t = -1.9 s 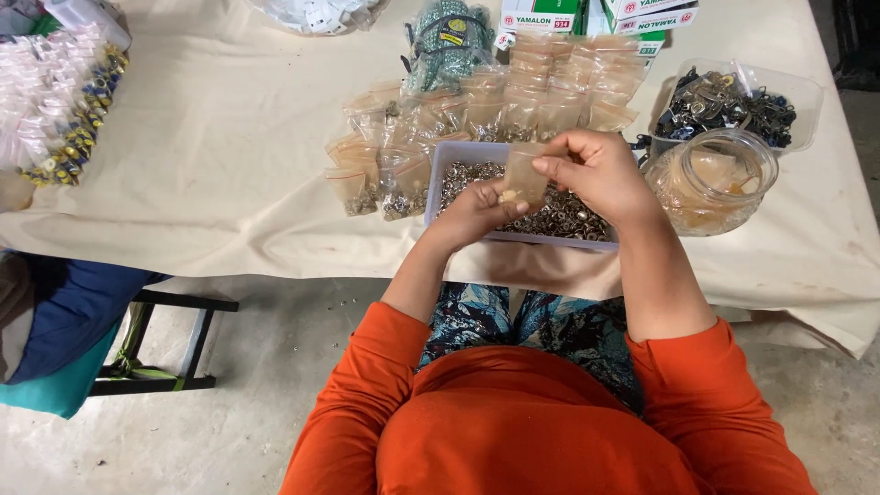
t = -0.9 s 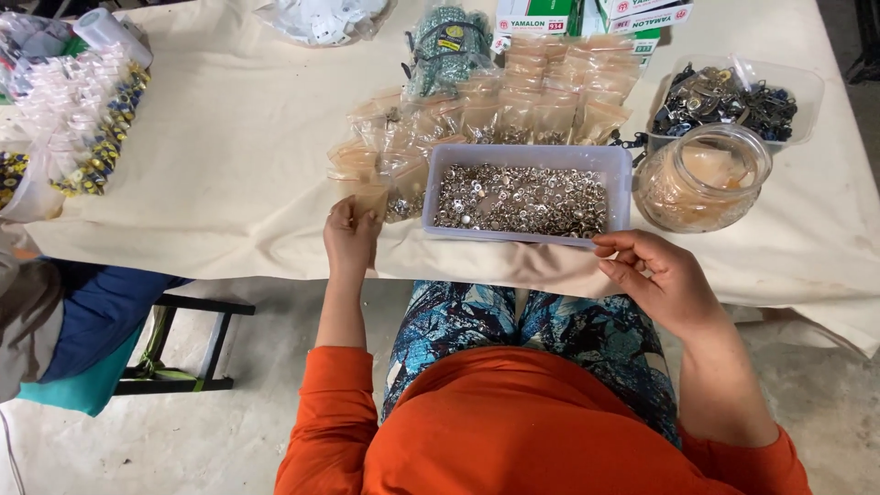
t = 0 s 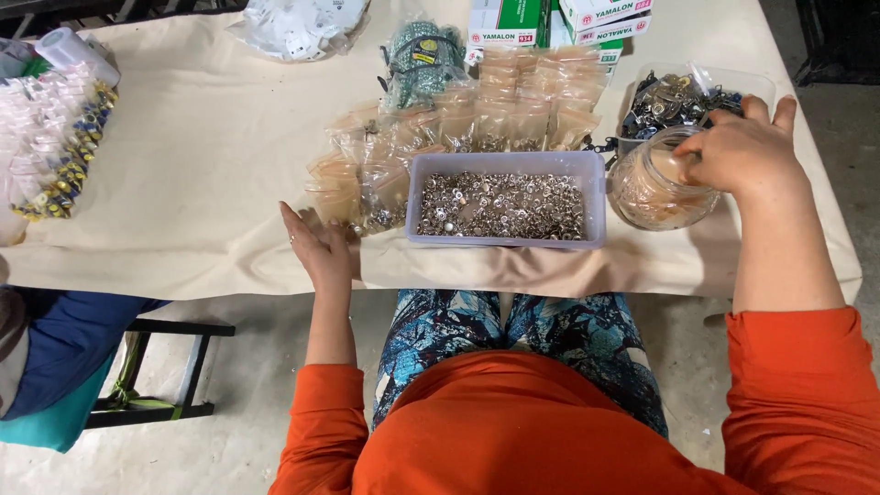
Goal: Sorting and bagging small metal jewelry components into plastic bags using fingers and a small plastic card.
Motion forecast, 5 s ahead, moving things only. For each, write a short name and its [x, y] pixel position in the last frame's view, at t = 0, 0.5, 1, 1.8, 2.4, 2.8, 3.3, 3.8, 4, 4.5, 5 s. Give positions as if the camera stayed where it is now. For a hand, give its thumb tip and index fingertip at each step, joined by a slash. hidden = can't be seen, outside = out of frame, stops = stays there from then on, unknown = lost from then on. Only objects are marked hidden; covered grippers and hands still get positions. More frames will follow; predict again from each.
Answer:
small translucent zip bag: hidden hidden [659, 160] [552, 198] [511, 236] [496, 223] [506, 274] [503, 306] [489, 320] [483, 260] [471, 195]
left hand: [329, 223]/[280, 206] [370, 212]/[321, 187] [492, 221]/[476, 166] [517, 237]/[518, 234] [481, 220]/[505, 249] [499, 224]/[509, 210] [511, 269]/[526, 249] [507, 303]/[527, 283] [504, 322]/[529, 292] [487, 271]/[500, 241] [486, 214]/[470, 171]
right hand: [684, 167]/[675, 160] [690, 160]/[687, 180] [674, 164]/[656, 164] [562, 206]/[549, 224] [526, 251]/[521, 245] [549, 247]/[534, 231] [517, 268]/[505, 258] [514, 314]/[514, 325] [496, 318]/[517, 333] [540, 220]/[531, 215] [527, 220]/[519, 209]

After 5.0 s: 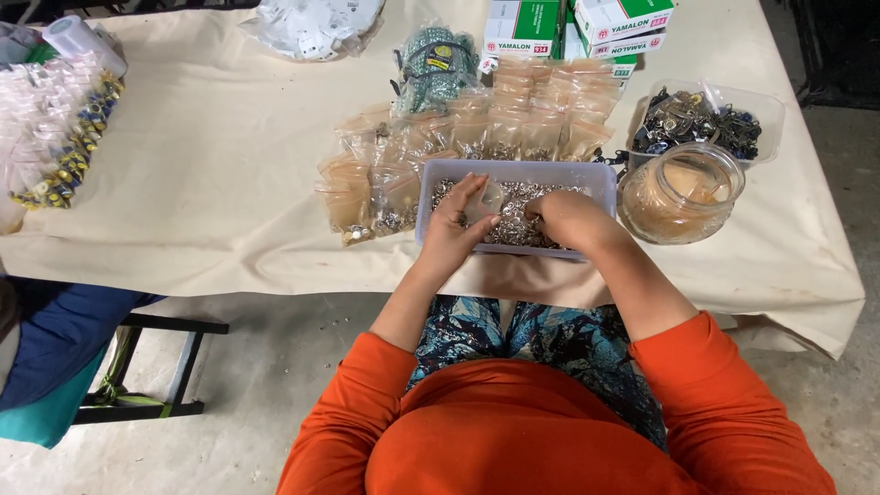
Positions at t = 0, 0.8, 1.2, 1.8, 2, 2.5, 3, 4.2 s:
right hand: [538, 229]/[530, 218] [512, 182]/[506, 176] [515, 189]/[503, 182] [509, 184]/[498, 179] [515, 181]/[506, 177] [547, 221]/[542, 210] [536, 175]/[525, 168] [507, 189]/[500, 185]

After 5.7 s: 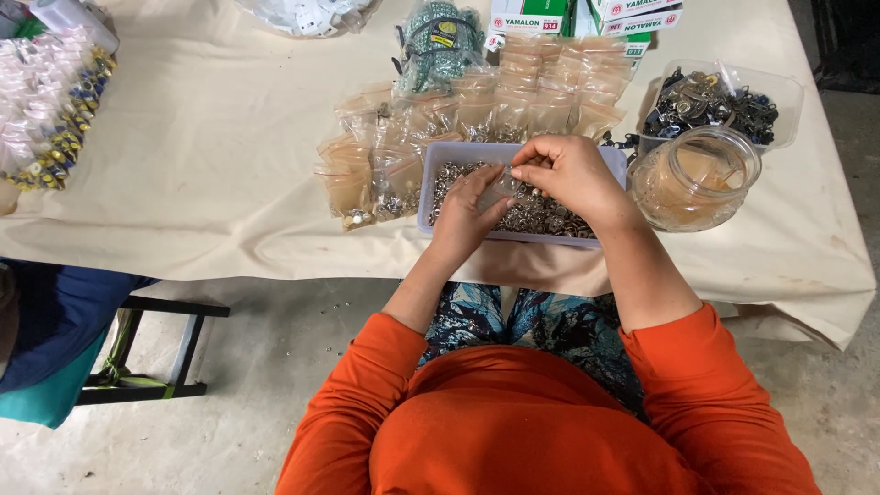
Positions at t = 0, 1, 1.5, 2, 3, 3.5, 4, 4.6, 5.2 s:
right hand: [520, 173]/[514, 165] [538, 189]/[524, 178] [542, 190]/[535, 187] [533, 171]/[522, 156] [539, 223]/[552, 193] [537, 192]/[535, 189] [532, 186]/[529, 173] [540, 190]/[535, 188] [523, 174]/[515, 169]

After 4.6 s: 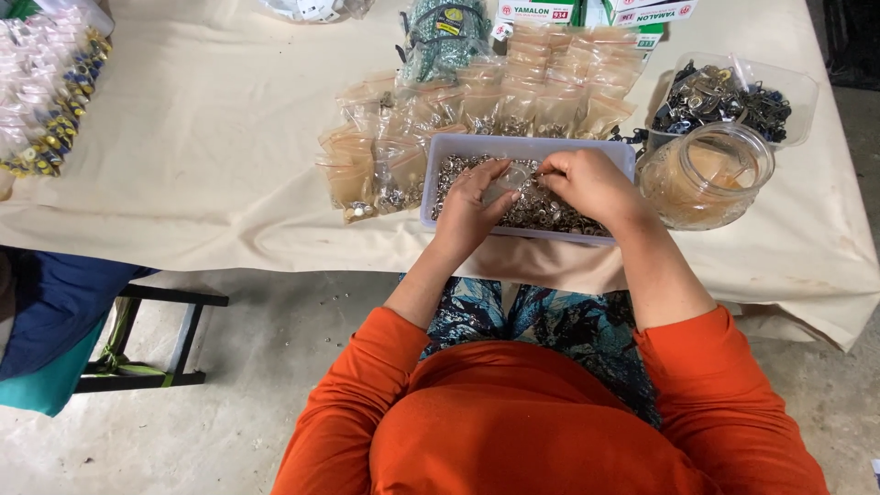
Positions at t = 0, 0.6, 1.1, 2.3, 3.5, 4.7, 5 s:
right hand: [546, 185]/[542, 182] [530, 168]/[522, 163] [543, 164]/[539, 157] [529, 171]/[530, 160] [569, 189]/[565, 189] [561, 208]/[570, 190] [563, 220]/[562, 208]

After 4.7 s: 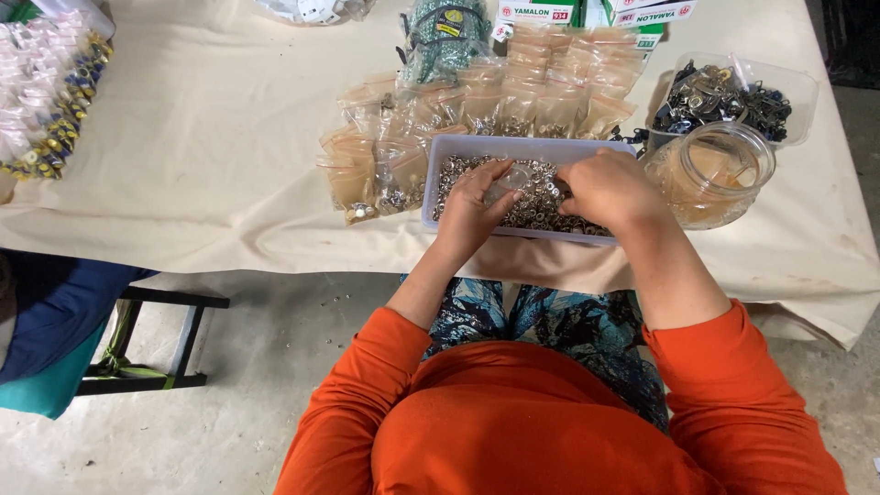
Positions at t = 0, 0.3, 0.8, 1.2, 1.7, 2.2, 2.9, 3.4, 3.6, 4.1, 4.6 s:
right hand: [562, 208]/[571, 190] [564, 220]/[563, 208] [546, 178]/[548, 167] [551, 174]/[549, 162] [520, 168]/[517, 157] [524, 168]/[515, 157] [533, 215]/[526, 192] [551, 174]/[545, 168] [549, 166]/[542, 155] [533, 162]/[526, 153] [519, 169]/[511, 154]

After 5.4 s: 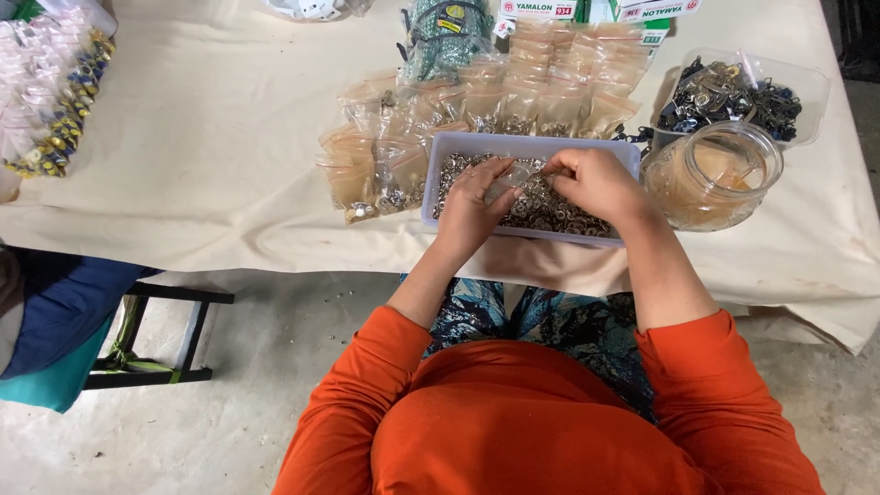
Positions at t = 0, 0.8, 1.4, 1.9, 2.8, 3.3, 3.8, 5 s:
small translucent zip bag: [507, 180] [507, 179] [506, 181] [507, 179] [507, 179] [507, 180] [496, 189] [308, 172]
left hand: [518, 193]/[510, 161] [518, 193]/[512, 162] [520, 191]/[510, 162] [519, 192]/[510, 160] [517, 192]/[509, 160] [516, 193]/[509, 162] [511, 193]/[505, 159] [277, 152]/[290, 140]
right hand: [553, 181]/[547, 173] [541, 159]/[531, 152] [532, 169]/[520, 162] [548, 165]/[539, 159] [558, 170]/[550, 163] [526, 160]/[513, 158] [521, 188]/[509, 179] [614, 244]/[600, 205]

